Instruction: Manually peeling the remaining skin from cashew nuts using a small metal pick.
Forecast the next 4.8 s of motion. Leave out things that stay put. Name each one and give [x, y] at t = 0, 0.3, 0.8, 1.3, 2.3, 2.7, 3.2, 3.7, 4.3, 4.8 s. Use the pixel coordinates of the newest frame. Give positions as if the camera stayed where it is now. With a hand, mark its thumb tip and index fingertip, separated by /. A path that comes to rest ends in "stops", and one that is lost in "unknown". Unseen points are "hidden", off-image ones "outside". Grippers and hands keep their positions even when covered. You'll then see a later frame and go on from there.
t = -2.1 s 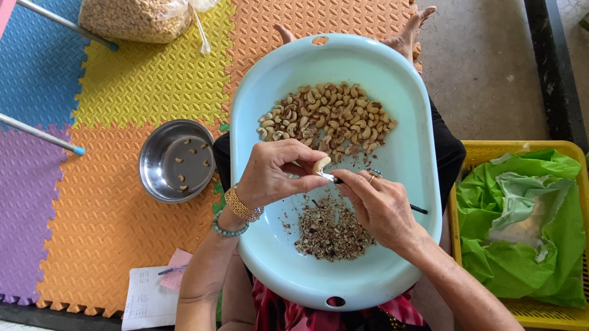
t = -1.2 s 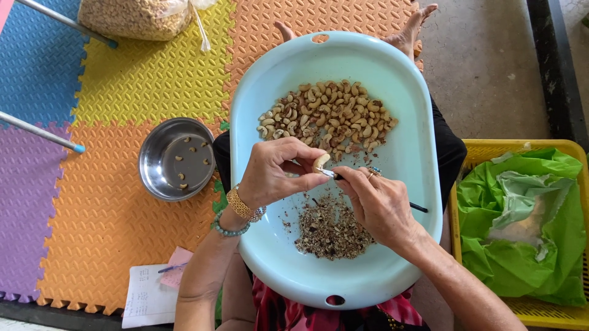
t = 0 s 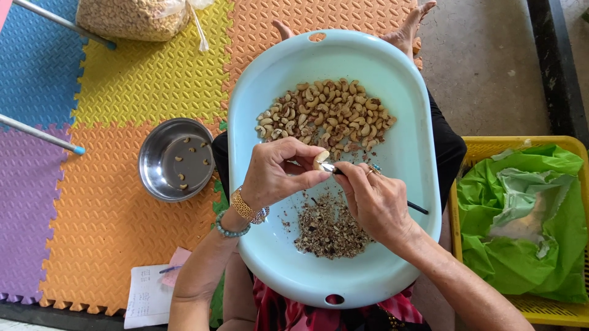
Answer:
left hand: [326, 177]/[323, 150] [324, 180]/[322, 153] [322, 181]/[323, 151] [321, 180]/[323, 150] [319, 179]/[321, 150] [320, 184]/[321, 155] [317, 180]/[319, 152] [316, 181]/[320, 154] [315, 180]/[320, 155] [310, 178]/[320, 159]

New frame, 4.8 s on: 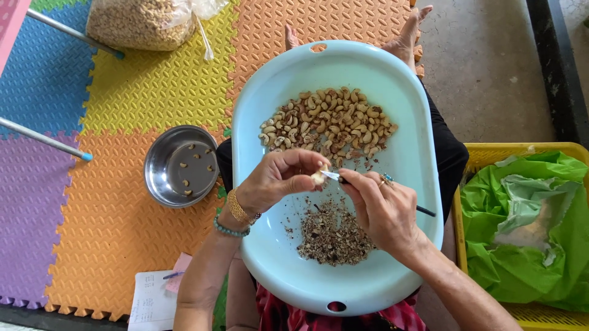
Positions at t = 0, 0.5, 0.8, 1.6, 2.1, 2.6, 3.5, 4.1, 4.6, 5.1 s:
black-handled metal pick: [341, 178] [344, 179] [345, 179] [346, 179] [344, 182] [341, 183] [357, 170] [374, 167] [367, 167] [368, 167]
cashew nut: [319, 175] [326, 166] [330, 160] [330, 165] [324, 168] [325, 175] [321, 180] [270, 153] [196, 156] [174, 161]
left hand: [313, 183]/[323, 165] [319, 181]/[324, 154] [325, 176]/[326, 147] [325, 181]/[324, 156] [316, 179]/[321, 158] [315, 185]/[322, 164] [307, 180]/[320, 170] [264, 162]/[262, 153] [185, 143]/[165, 134] [279, 145]/[285, 143]
right hand: [348, 182]/[341, 170] [350, 183]/[341, 173] [351, 183]/[343, 173] [350, 184]/[343, 171] [351, 185]/[343, 176] [347, 185]/[342, 175] [366, 174]/[356, 166] [378, 170]/[366, 161] [373, 170]/[362, 164] [374, 171]/[363, 165]

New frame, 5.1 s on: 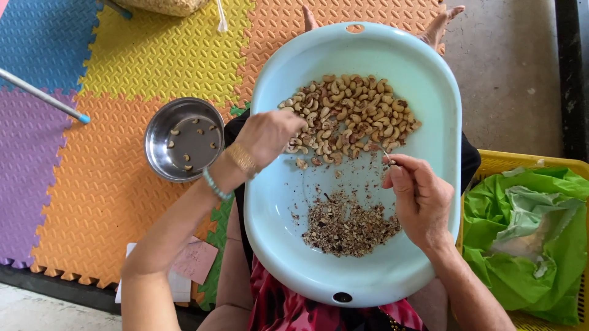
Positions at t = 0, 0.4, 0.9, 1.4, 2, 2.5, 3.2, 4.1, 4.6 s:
black-handled metal pick: [390, 162] [391, 163] [391, 163] [394, 165] [388, 171] [372, 181] [366, 182] [359, 182] [360, 184]
cashew nut: hidden hidden hidden [373, 156] [369, 173] [357, 168] [354, 169] [344, 170] [342, 167]
left hand: [293, 128]/[299, 127] [316, 103]/[314, 102] [313, 99]/[322, 92] [359, 161]/[366, 147] [367, 188]/[378, 163] [353, 177]/[363, 157] [350, 178]/[358, 159] [340, 183]/[345, 164] [340, 179]/[343, 158]
right hand: [397, 166]/[386, 159] [398, 167]/[387, 159] [398, 167]/[387, 157] [383, 171]/[385, 157] [375, 176]/[379, 170] [379, 183]/[370, 176] [369, 185]/[364, 176] [363, 185]/[357, 176] [365, 186]/[357, 179]

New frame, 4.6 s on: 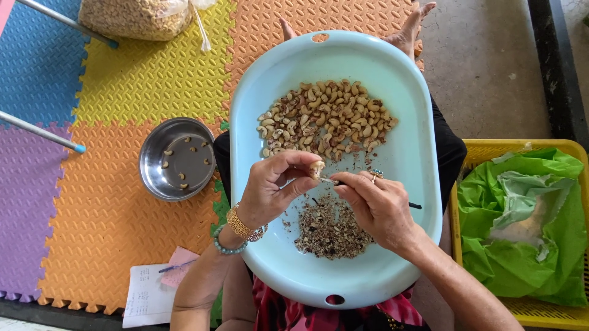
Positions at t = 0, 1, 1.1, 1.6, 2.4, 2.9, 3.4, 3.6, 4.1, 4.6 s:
black-handled metal pick: [337, 183] [348, 180] [346, 181] [360, 171] [359, 174] [341, 184] [337, 185] stops
cashew nut: [317, 168] [328, 172] [329, 176] [335, 180] [331, 179] [322, 172] stops
left hand: [316, 181]/[317, 159] [322, 178]/[327, 165] [329, 183]/[333, 170] [331, 191]/[334, 170] [332, 195]/[332, 170] [323, 191]/[321, 164] [323, 192]/[319, 165] [322, 192]/[319, 167] [323, 194]/[317, 168] [322, 192]/[313, 169]
right hand: [342, 184]/[334, 179] [341, 184]/[342, 167] [341, 181]/[338, 170] [346, 178]/[347, 176] [341, 177]/[346, 174] [346, 185]/[337, 177] [342, 188]/[334, 178] [341, 188]/[334, 179] [341, 185]/[334, 178] [340, 183]/[333, 174]

